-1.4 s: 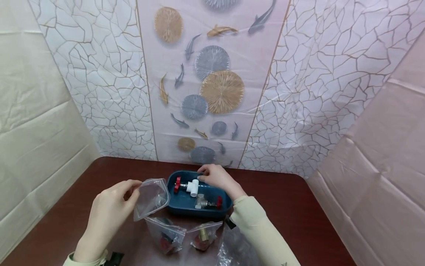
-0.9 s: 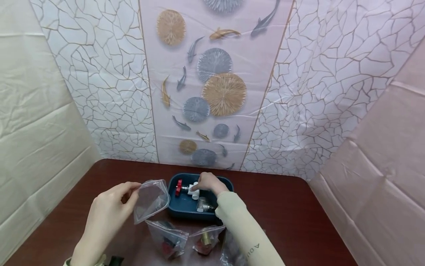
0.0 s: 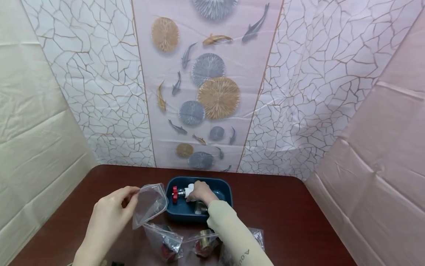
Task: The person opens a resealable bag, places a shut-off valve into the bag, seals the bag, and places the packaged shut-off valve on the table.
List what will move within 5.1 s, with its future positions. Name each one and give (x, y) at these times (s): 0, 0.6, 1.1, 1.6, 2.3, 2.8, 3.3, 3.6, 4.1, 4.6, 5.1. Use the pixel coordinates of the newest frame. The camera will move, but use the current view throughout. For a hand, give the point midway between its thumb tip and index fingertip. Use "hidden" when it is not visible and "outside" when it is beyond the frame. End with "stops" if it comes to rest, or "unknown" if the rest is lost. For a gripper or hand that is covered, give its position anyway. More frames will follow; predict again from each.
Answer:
white plastic valve with red handwheel: (185, 193) (180, 194) (172, 199) (172, 201) (172, 204) (175, 188) (172, 179) (158, 195) (152, 204) (146, 220) (147, 223)
clear resealable bag: (149, 205) (149, 205) (148, 206) (148, 207) (149, 207) (148, 208) (149, 209) (147, 213) (143, 213) (148, 209) (150, 217)
left hand: (143, 193) (144, 193) (146, 195) (146, 195) (148, 195) (148, 194) (150, 194) (148, 193) (144, 190) (151, 194) (155, 199)
right hand: (195, 194) (190, 186) (182, 193) (179, 198) (176, 203) (178, 187) (177, 178) (166, 194) (158, 204) (147, 220) (150, 221)

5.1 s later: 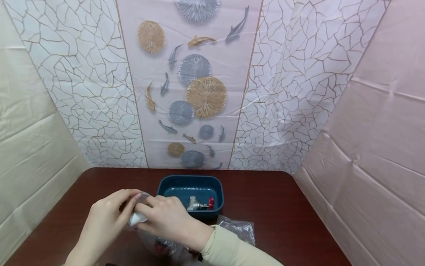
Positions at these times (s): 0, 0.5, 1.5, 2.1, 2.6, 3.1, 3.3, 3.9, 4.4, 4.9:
white plastic valve with red handwheel: (137, 217) (134, 226) (130, 243) (133, 241) (130, 244) stops
clear resealable bag: (139, 212) (131, 225) (124, 236) (127, 238) (124, 240) (127, 240) (127, 240) (125, 242) stops
left hand: (145, 195) (135, 192) (124, 206) (118, 222) (111, 229) (111, 236) (108, 235) (104, 238) stops
right hand: (140, 216) (142, 211) (139, 211) (142, 212) (144, 215) (147, 215) (147, 216) (154, 221) stops

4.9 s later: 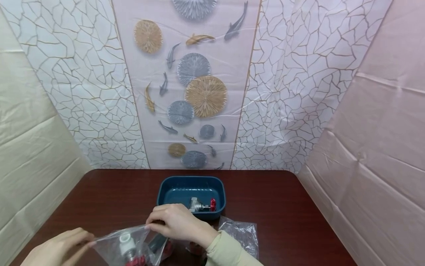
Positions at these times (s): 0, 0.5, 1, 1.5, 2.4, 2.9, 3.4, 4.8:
white plastic valve with red handwheel: (130, 249) (133, 253) (134, 254) (135, 254) (131, 253) (130, 253) (129, 250) (125, 240)
clear resealable bag: (124, 245) (132, 248) (132, 250) (133, 252) (126, 251) (123, 252) (122, 250) (108, 234)
left hand: (104, 242) (141, 233) (145, 230) (144, 231) (125, 237) (113, 241) (106, 239) (157, 199)
right hand: (151, 226) (148, 227) (147, 228) (148, 229) (149, 232) (152, 231) (154, 227) (192, 195)

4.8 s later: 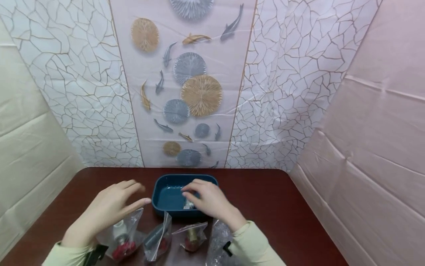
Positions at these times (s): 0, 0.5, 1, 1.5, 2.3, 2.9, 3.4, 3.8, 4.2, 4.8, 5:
clear resealable bag: (221, 244) (221, 244) (221, 244) (222, 238) (221, 235) (213, 226) (212, 222) (214, 222) (215, 221) stops
left hand: (152, 196) (193, 196) (218, 245) outside (221, 263) (223, 237) (227, 228) (229, 226) (227, 213) stops
right hand: (188, 193) (235, 189) (239, 234) outside (235, 265) (236, 243) (234, 241) (237, 238) (236, 244) (236, 243) (244, 227)

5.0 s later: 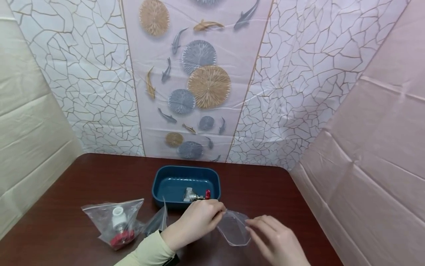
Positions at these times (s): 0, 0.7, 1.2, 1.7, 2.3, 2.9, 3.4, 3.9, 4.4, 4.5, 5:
silver metal valve with red handwheel: (196, 196) (196, 196) (193, 197) (191, 198) (194, 196) (198, 189) (200, 193) (202, 193) (203, 193) (203, 193) (209, 173)
clear resealable bag: (234, 228) (234, 230) (234, 232) (233, 233) (236, 233) (239, 233) (241, 235) stops
left hand: (229, 211) (228, 219) (228, 221) (230, 225) (232, 226) (236, 231) (238, 235) stops
right hand: (249, 225) (210, 181) (190, 195) (191, 197) (193, 193) (199, 188) (203, 192) (204, 193) (206, 194) (206, 193) (212, 173)

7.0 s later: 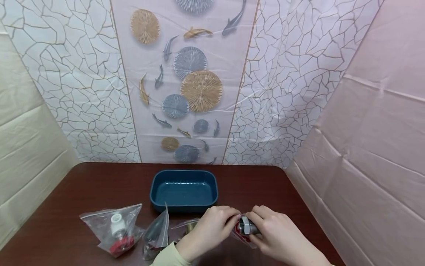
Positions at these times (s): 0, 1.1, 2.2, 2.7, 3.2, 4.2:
silver metal valve with red handwheel: (246, 227) (240, 234) stops
left hand: (244, 214) (242, 221) (242, 223) (240, 221) (240, 219) (239, 218)
right hand: (253, 224) (243, 234) (252, 229) (258, 228) (260, 224) (262, 225)

